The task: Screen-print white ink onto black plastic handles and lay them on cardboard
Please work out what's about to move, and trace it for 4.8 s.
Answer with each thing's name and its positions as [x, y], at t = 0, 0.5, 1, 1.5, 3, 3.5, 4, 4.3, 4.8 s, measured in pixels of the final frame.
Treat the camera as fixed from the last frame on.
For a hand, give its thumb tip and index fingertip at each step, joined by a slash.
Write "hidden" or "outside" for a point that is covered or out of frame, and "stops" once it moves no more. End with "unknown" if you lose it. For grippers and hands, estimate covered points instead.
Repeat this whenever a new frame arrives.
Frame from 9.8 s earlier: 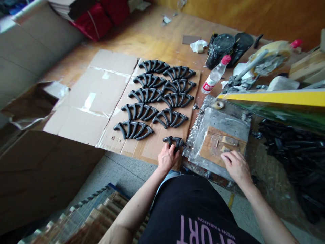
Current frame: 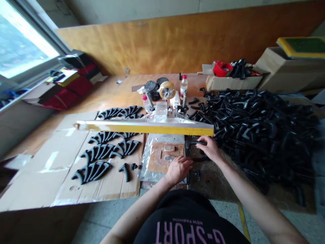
hinged screen-printing frame: [152, 125] [152, 125] [154, 130] [163, 155] [157, 120] [157, 120] [157, 120] [164, 121] [164, 155]
small ink squeegee: [161, 110] [161, 110] [161, 110] [158, 135] [156, 109] stops
black plastic handle: [194, 142] [166, 153] [164, 153] hidden [164, 151] [141, 161] [110, 175] stops
black plastic handle: hidden hidden hidden hidden hidden [204, 142] [168, 152] [168, 152] hidden
left hand: [191, 166]/[194, 162] [122, 131]/[129, 131] [114, 125]/[127, 125] [143, 156]/[143, 149] [155, 153]/[161, 158] unknown
right hand: [197, 143]/[196, 140] [169, 156]/[165, 153] [170, 162]/[167, 160] [163, 139]/[162, 134] [166, 156]/[169, 156] [202, 144]/[207, 147] [166, 155]/[161, 153] [167, 157]/[162, 153] [167, 138]/[168, 125]

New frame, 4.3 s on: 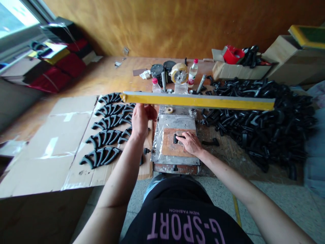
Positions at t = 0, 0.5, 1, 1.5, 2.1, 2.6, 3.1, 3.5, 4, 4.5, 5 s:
hinged screen-printing frame: [193, 101] [179, 139] [178, 139] [179, 139] [195, 98] [195, 98] [195, 98] [195, 98] [195, 98] [182, 131] [178, 138]
small ink squeegee: [181, 89] [181, 89] [183, 139] [177, 119] [179, 89] [179, 89] [179, 89] [179, 89] [179, 89] [179, 89] [177, 127]
black plastic handle: [211, 142] [211, 142] [211, 142] [211, 142] [211, 142] [207, 144] [210, 138] [182, 136] [176, 138] hidden hidden
black plastic handle: [179, 138] hidden hidden hidden [180, 137] [152, 157] [151, 163] [123, 165] [125, 162] [127, 160] [129, 156]
left hand: [138, 96]/[153, 107] [159, 145]/[155, 138] [158, 145]/[157, 141] [157, 143]/[154, 136] [161, 124]/[166, 127] [128, 162]/[130, 163] [152, 160]/[151, 166] [129, 162]/[129, 168] [135, 146]/[135, 153] [138, 122]/[152, 123] [158, 145]/[156, 139]
right hand: [182, 141]/[176, 138] [183, 122]/[184, 110] [187, 141]/[183, 143] [177, 123]/[174, 113] [183, 139]/[185, 140] [208, 138]/[209, 141] [208, 140]/[209, 142] [188, 140]/[181, 136] [173, 147]/[169, 137] [211, 122]/[206, 124] [179, 131]/[178, 132]

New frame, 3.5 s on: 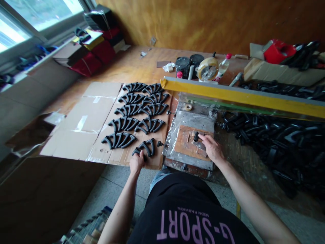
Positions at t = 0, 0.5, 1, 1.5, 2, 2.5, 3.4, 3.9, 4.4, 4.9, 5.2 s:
hinged screen-printing frame: [239, 98] [239, 98] [209, 134] [196, 139] [195, 140] [208, 133] [227, 96] stops
small ink squeegee: [212, 86] [212, 86] [212, 86] [197, 128] [197, 146] [204, 104] stops
black plastic handle: [200, 138] [193, 138] hidden hidden hidden hidden [143, 148] [143, 148] [143, 148] [143, 148] [133, 156]
black plastic handle: [138, 152] [140, 150] [142, 149] [145, 147] stops
black plastic handle: hidden hidden hidden hidden hidden hidden [226, 126] [233, 129] [222, 132] [209, 136] [193, 139]
left hand: [143, 151]/[142, 156] [152, 137]/[150, 144] [163, 115]/[175, 119] [174, 141]/[171, 135] [174, 140]/[172, 135] [164, 118]/[173, 121] [147, 152]/[148, 152] [141, 141]/[141, 140] [153, 135]/[155, 132] [137, 141]/[143, 138] [138, 162]/[146, 159]
right hand: [205, 143]/[198, 136] [188, 147]/[186, 136] [236, 129]/[229, 130] [198, 132]/[196, 132] [201, 145]/[193, 144] [229, 104]/[228, 101] [232, 129]/[227, 126] [232, 131]/[233, 128] unknown

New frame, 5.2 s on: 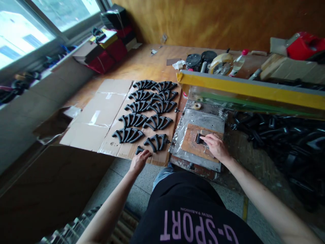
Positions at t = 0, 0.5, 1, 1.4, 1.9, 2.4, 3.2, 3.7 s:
hinged screen-printing frame: [249, 94] [249, 94] [216, 137] [202, 139] [202, 139] [211, 138] [231, 92] [231, 92]
small ink squeegee: [215, 103] [215, 103] [215, 103] [204, 124] [206, 145] [213, 107] hidden hidden
black plastic handle: [202, 138] [204, 139] hidden hidden hidden hidden [165, 150] [162, 138]
left hand: [145, 157]/[152, 155] [155, 140]/[159, 138] [175, 116]/[183, 118] [181, 138]/[179, 131] [181, 138]/[179, 133] [178, 119]/[183, 122] [161, 147]/[166, 151] [146, 147]/[147, 156]
right hand: [206, 140]/[199, 139] [193, 150]/[191, 140] [251, 124]/[247, 121] [205, 129]/[204, 127] [210, 144]/[203, 144] [240, 103]/[240, 98] [164, 155]/[166, 154] [159, 143]/[163, 140]

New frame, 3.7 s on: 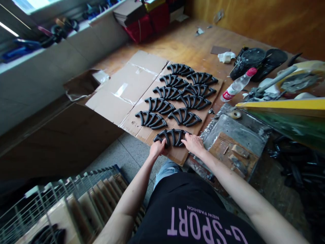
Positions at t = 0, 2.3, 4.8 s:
black plastic handle: [159, 139] [160, 117] hidden
black plastic handle: [185, 136] [176, 109] hidden
large folded cardboard sheet: [145, 96] [115, 92] [145, 83]
left hand: [167, 139]/[166, 148] [68, 102]/[66, 105] [129, 124]/[126, 121]
right hand: [182, 140]/[186, 139] [176, 123]/[179, 127] unknown

